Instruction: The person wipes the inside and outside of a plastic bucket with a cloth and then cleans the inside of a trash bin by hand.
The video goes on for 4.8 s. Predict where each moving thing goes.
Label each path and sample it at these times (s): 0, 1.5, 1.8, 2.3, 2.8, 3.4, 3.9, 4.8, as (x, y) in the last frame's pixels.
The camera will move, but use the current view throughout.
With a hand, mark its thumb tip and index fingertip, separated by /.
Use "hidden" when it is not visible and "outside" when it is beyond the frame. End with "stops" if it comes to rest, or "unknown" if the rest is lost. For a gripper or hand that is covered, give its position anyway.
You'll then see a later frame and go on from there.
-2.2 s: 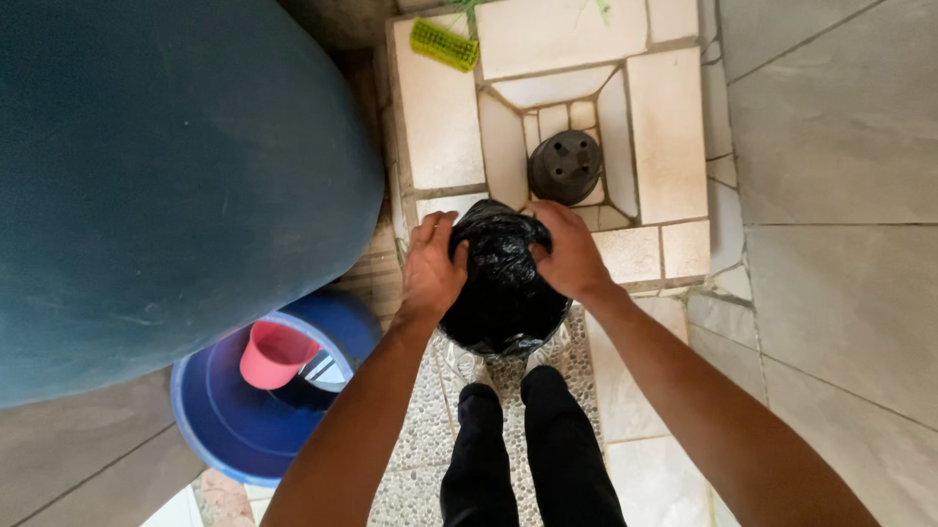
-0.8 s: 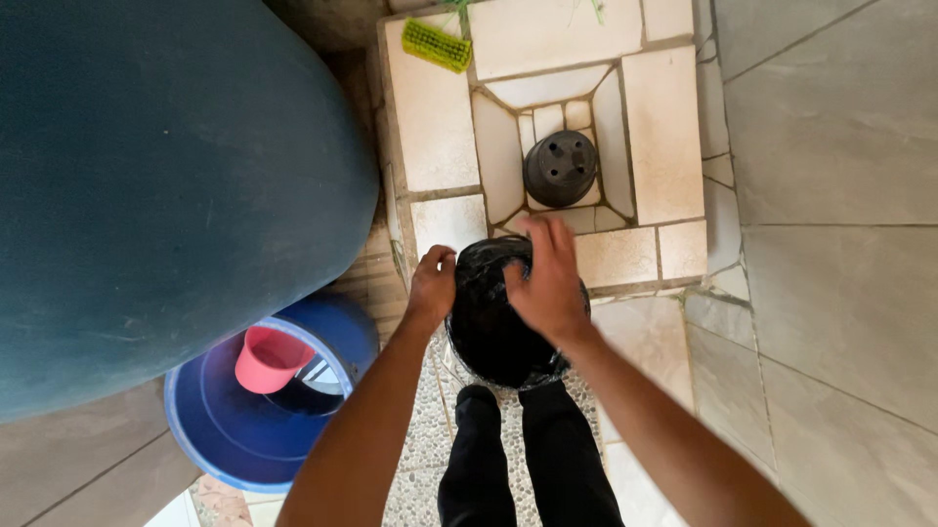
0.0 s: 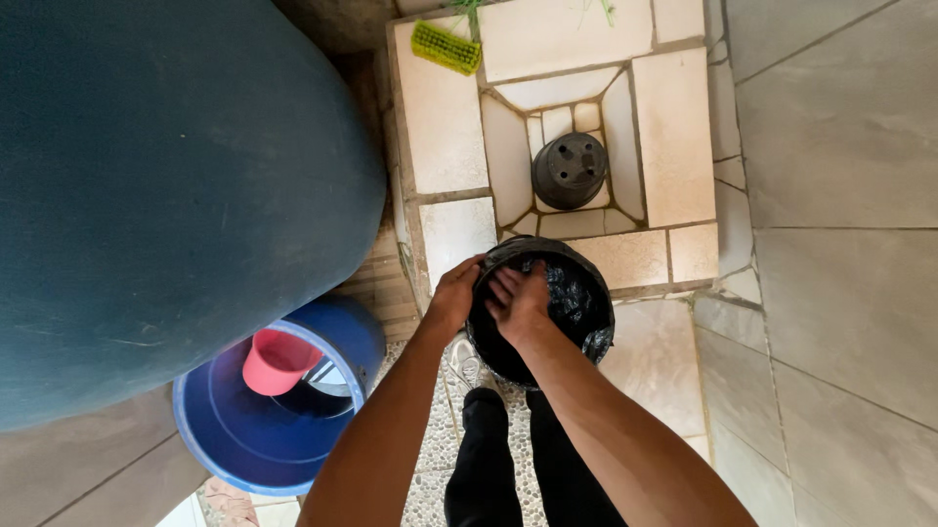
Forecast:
black bucket bin with plastic liner: (539, 310) (563, 306) (575, 302) (560, 276) (547, 276) (555, 295) (559, 314) (560, 289)
left hand: (475, 266)/(489, 258) (507, 271)/(494, 248) (515, 272)/(512, 260) (504, 315)/(499, 311) (471, 277)/(454, 258) (479, 283)/(471, 256) (487, 304)/(483, 283) (490, 278)/(480, 258)
right hand: (542, 263)/(501, 266) (560, 268)/(545, 269) (538, 258)/(525, 256) (514, 274)/(502, 267) (491, 259)/(477, 280) (518, 255)/(500, 268) (538, 265)/(528, 278) (502, 277)/(488, 282)

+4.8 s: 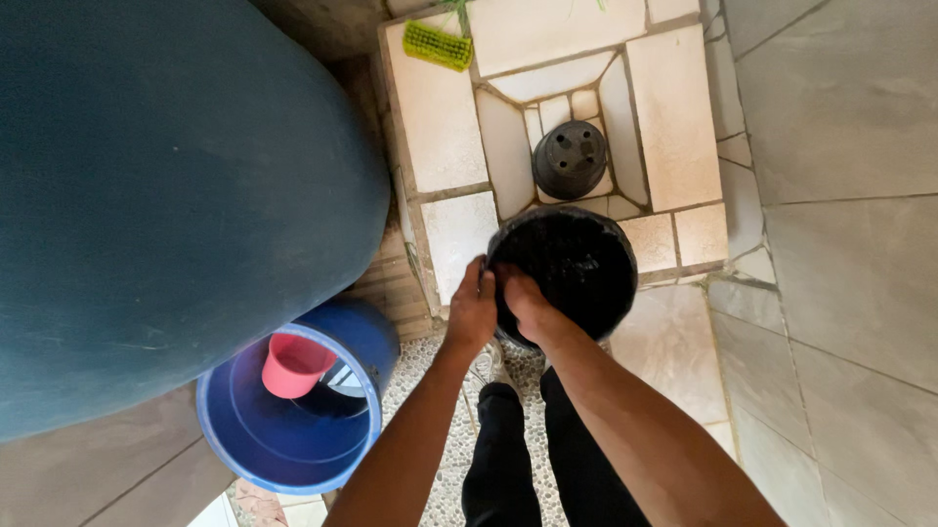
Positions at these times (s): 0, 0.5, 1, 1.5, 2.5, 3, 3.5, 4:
black bucket bin with plastic liner: (561, 278) (559, 289) (570, 295) (564, 298) stops
left hand: (489, 270)/(480, 251) (492, 320)/(485, 300) (513, 283)/(506, 252) (505, 335)/(488, 304) (493, 323)/(477, 301) (504, 289)/(475, 260) (494, 297)/(483, 262) (493, 299)/(480, 266)
right hand: (504, 269)/(490, 275) (507, 279)/(492, 284) (516, 273)/(503, 279) (516, 266)/(505, 272) (529, 261)/(519, 274) (549, 254)/(541, 255) (519, 298)/(519, 288) (512, 273)/(519, 250)

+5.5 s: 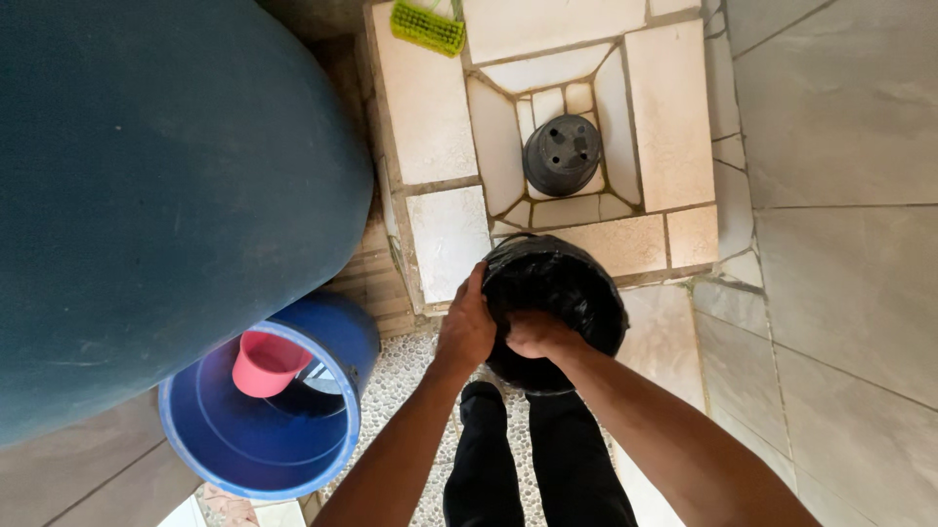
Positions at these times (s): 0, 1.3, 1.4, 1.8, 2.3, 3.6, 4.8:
left hand: (483, 298)/(480, 256) (502, 249)/(456, 184) (514, 250)/(463, 163) unknown
right hand: (505, 333)/(504, 333) (549, 259)/(535, 248) (572, 244)/(552, 229) unknown

